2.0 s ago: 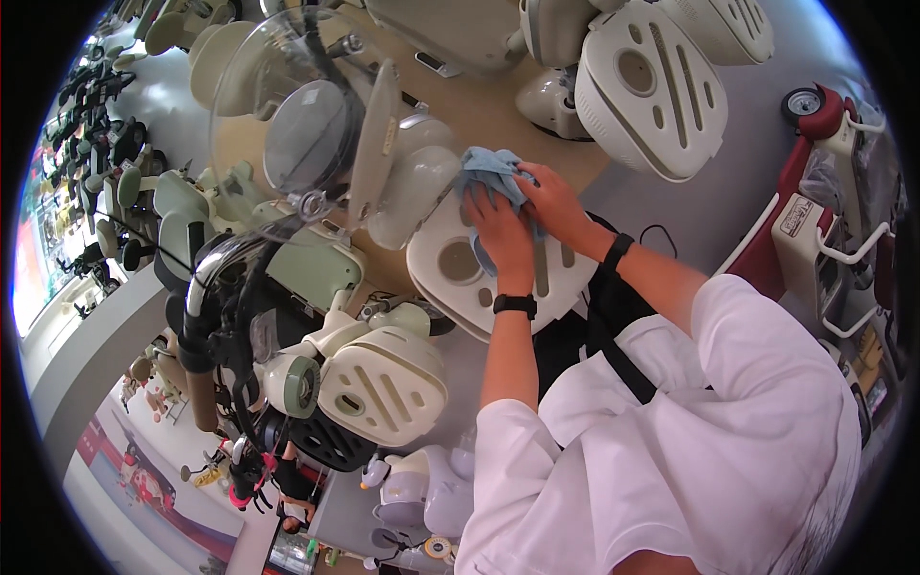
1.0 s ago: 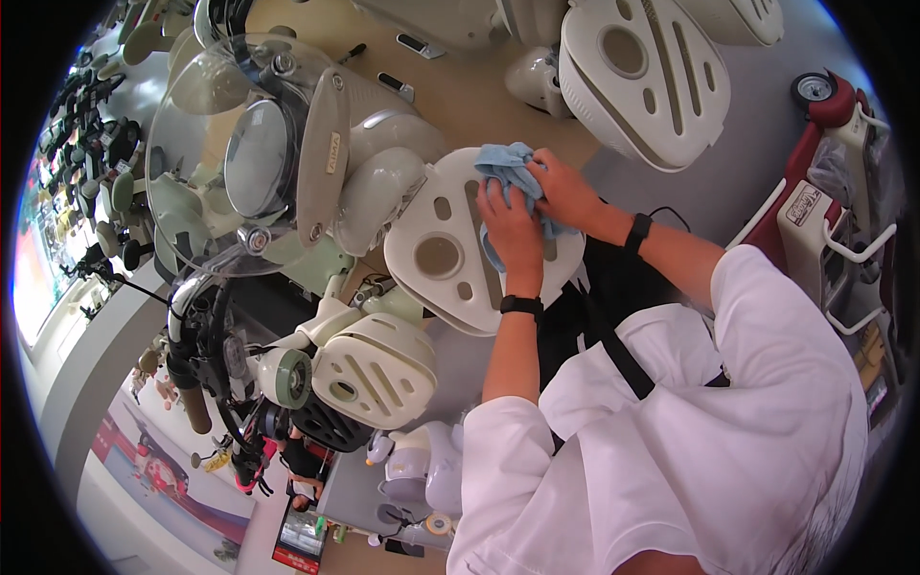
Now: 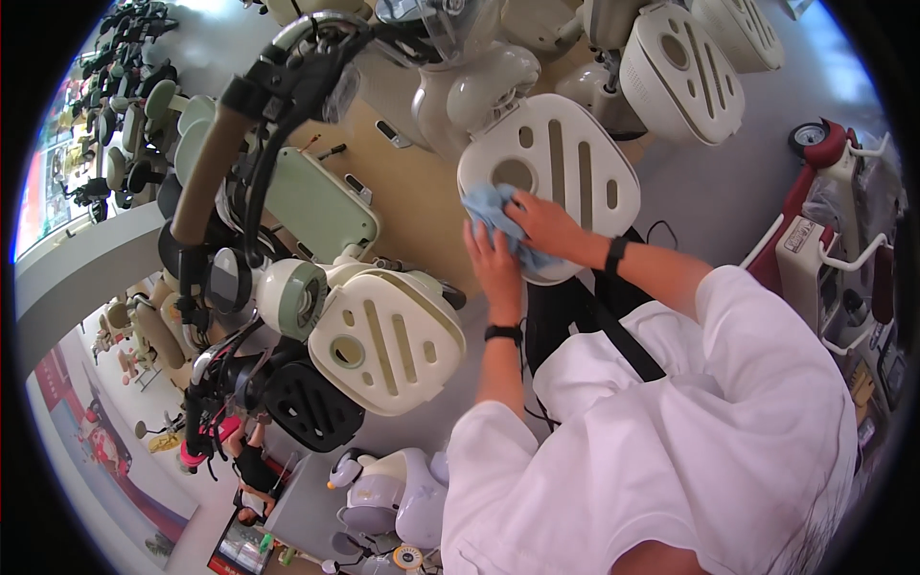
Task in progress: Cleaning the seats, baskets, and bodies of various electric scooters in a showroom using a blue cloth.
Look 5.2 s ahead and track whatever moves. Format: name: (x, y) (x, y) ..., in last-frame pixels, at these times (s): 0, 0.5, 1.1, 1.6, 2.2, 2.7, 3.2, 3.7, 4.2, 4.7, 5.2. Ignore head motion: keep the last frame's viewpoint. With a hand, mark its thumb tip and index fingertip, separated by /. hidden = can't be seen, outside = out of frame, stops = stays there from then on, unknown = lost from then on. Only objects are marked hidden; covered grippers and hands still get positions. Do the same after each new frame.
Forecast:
blue cloth: (496, 216) (528, 230) (565, 214) (567, 150) (571, 184) (606, 227) (691, 111) (687, 93) (679, 47) (681, 47) (705, 97)
left hand: (505, 245)/(501, 228) (535, 265)/(531, 245) (573, 247)/(568, 229) (568, 179)/(568, 159) (574, 217)/(568, 197) (607, 265)/(605, 244) (688, 145)/(695, 123) (690, 115)/(693, 101) (684, 65)/(684, 52) (694, 73)/(691, 53) (718, 123)/(716, 102)
right hand: (517, 234)/(509, 212) (549, 260)/(542, 231) (583, 238)/(581, 221) (583, 173)/(585, 155) (589, 209)/(591, 195) (620, 255)/(621, 237) (698, 148)/(706, 126) (696, 124)/(702, 104) (695, 75)/(693, 55) (701, 76)/(696, 55) (721, 123)/(719, 102)

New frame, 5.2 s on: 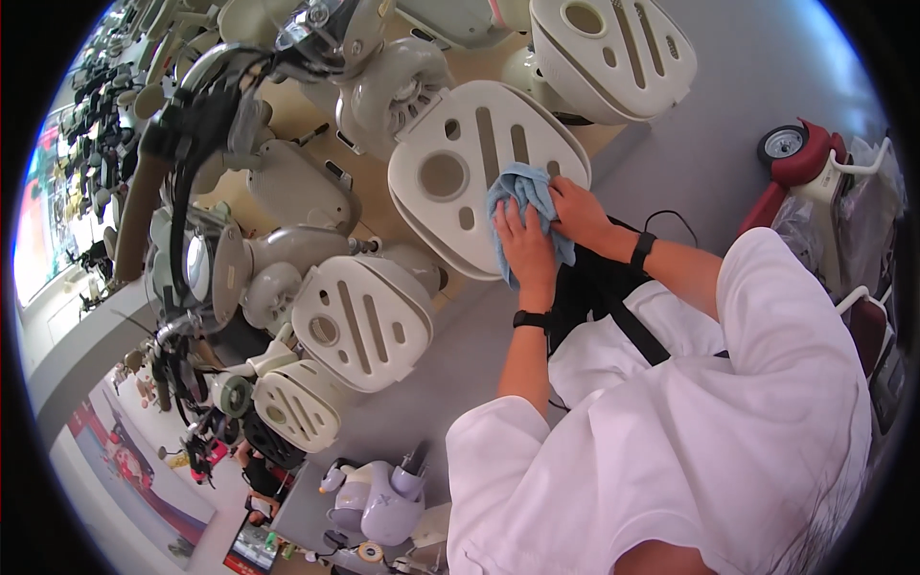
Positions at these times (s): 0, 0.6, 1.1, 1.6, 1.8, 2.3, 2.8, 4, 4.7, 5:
blue cloth: (523, 197) (537, 216) (566, 214) (630, 80) (615, 63) outside (628, 44) hidden hidden hidden
left hand: (542, 226)/(532, 203) (554, 243)/(547, 227) (584, 245)/(580, 229) (639, 120)/(636, 95) (627, 95)/(622, 72) (601, 20)/(597, 5) (645, 69)/(636, 49) unknown
right hand: (551, 221)/(546, 197) (564, 236)/(558, 218) (594, 233)/(589, 218) (655, 113)/(654, 85) (638, 90)/(633, 67) (619, 17)/(608, 1) (653, 57)/(645, 43) unknown

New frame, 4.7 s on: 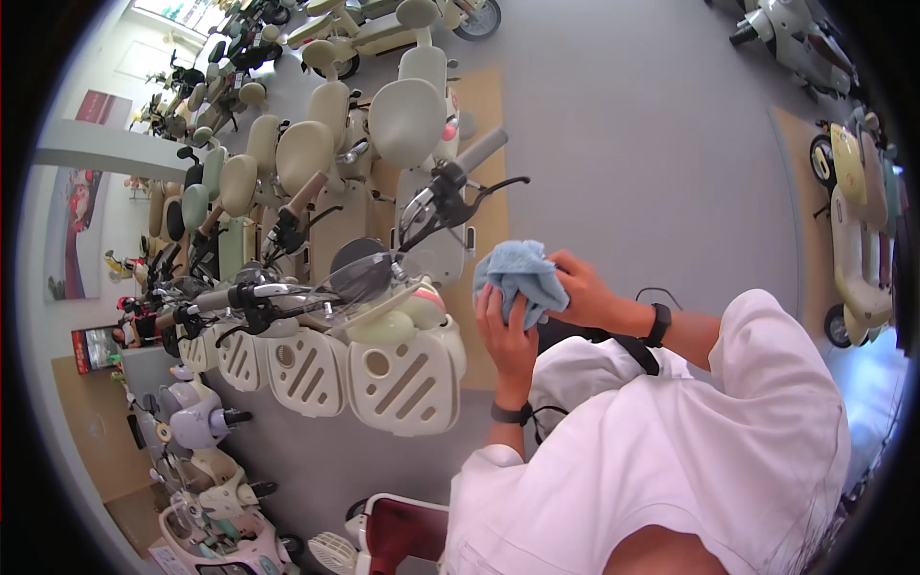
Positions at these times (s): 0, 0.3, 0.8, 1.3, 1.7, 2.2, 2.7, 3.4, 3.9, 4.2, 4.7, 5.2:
blue cloth: (519, 277) (495, 167) (484, 164) (505, 112) (454, 61) (402, 102) (388, 131) (408, 63) (406, 97) (420, 55) (412, 93) (399, 88)
left hand: (525, 309)/(522, 290) (512, 206)/(504, 174) (512, 183)/(496, 160) (534, 122)/(511, 110) (473, 69)/(456, 61) (426, 108)/(411, 107) (411, 133)/(396, 145) (422, 58)/(416, 57) (423, 86)/(412, 91) (430, 48)/(427, 47) (430, 88)/(419, 93) (414, 82)/(406, 83)
right hand: (542, 310)/(536, 277) (530, 196)/(517, 163) (526, 174)/(504, 151) (539, 109)/(516, 105) (480, 61)/(464, 56) (427, 107)/(406, 104) (415, 134)/(397, 135) (425, 56)/(406, 54) (428, 90)/(409, 89) (436, 45)/(421, 45) (431, 91)/(413, 91) (417, 81)/(400, 80)

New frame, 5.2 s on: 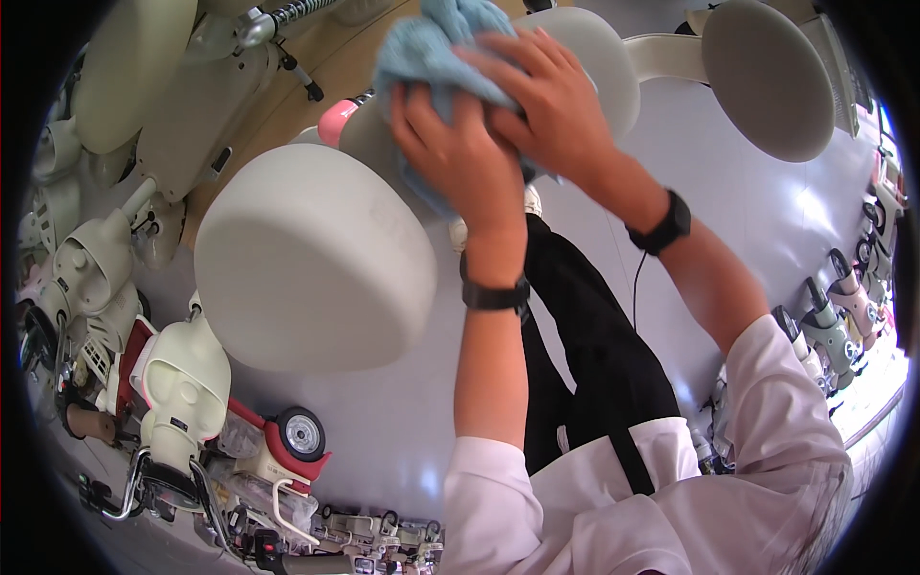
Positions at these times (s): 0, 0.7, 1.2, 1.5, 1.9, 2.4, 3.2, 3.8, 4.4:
blue cloth: (438, 65) (487, 36) (502, 81) (482, 48) (515, 122) (532, 91) (577, 102) (435, 54) (439, 155)
left hand: (489, 94)/(471, 73) (519, 49)/(507, 24) (533, 127)/(515, 102) (519, 87)/(508, 65) (540, 175)/(534, 150) (562, 152)/(563, 127) (586, 167)/(585, 147) (467, 90)/(421, 68) (477, 201)/(430, 183)
right hand: (493, 108)/(465, 61) (526, 63)/(514, 10) (530, 135)/(529, 96) (524, 98)/(518, 51) (537, 180)/(539, 146) (562, 155)/(561, 107) (592, 165)/(595, 123) (436, 87)/(419, 50) (463, 215)/(444, 182)

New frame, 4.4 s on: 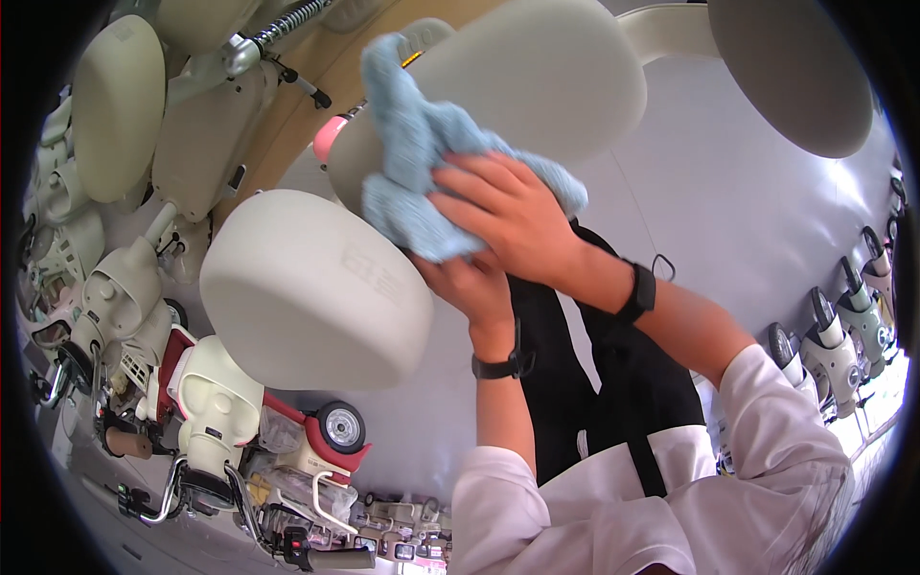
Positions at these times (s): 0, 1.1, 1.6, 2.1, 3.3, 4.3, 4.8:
blue cloth: (431, 170) (402, 346) (246, 288) (335, 347) (295, 303) (346, 345) (318, 318)
left hand: (478, 213)/(425, 200) (472, 394)/(412, 373) (293, 319)/(247, 316) (358, 373)/(319, 370) (346, 332)/(311, 323) (383, 369)/(345, 360) (359, 343)/(317, 335)
right hand: (462, 229)/(436, 200) (421, 427)/(377, 379) (275, 331)/(265, 323) (359, 394)/(342, 386) (336, 352)/(307, 325) (369, 388)/(357, 348) (355, 357)/(322, 330)

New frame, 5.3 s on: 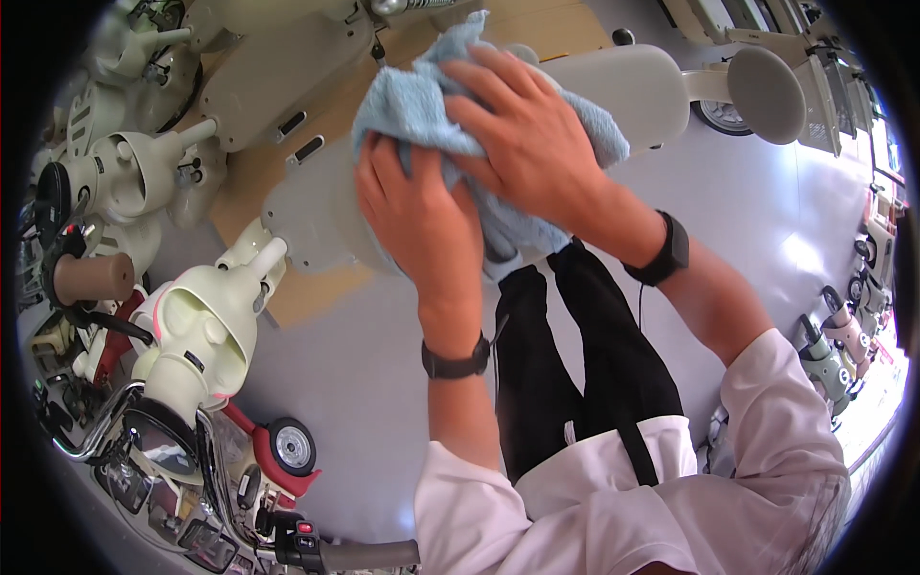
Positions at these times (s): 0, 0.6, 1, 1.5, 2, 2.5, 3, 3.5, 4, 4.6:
blue cloth: (448, 122) (385, 207) (436, 250) (754, 193) (778, 69) (765, 99) (778, 85) (776, 94) (801, 154) (852, 202)
left hand: (443, 173)/(426, 122) (407, 240)/(346, 221) (435, 310)/(416, 261) (688, 201)/(716, 173) (790, 96)/(757, 46) (784, 156)/(746, 113) (793, 96)/(750, 53) (773, 114)/(738, 67) (796, 183)/(784, 141) (849, 199)/(851, 181)
right hand: (456, 159)/(452, 110) (402, 263)/(367, 214) (456, 315)/(445, 264) (794, 202)/(807, 188) (797, 92)/(766, 56) (790, 161)/(793, 107) (796, 81)/(759, 58) (794, 113)/(785, 73) (824, 182)/(799, 144) (860, 212)/(849, 194)

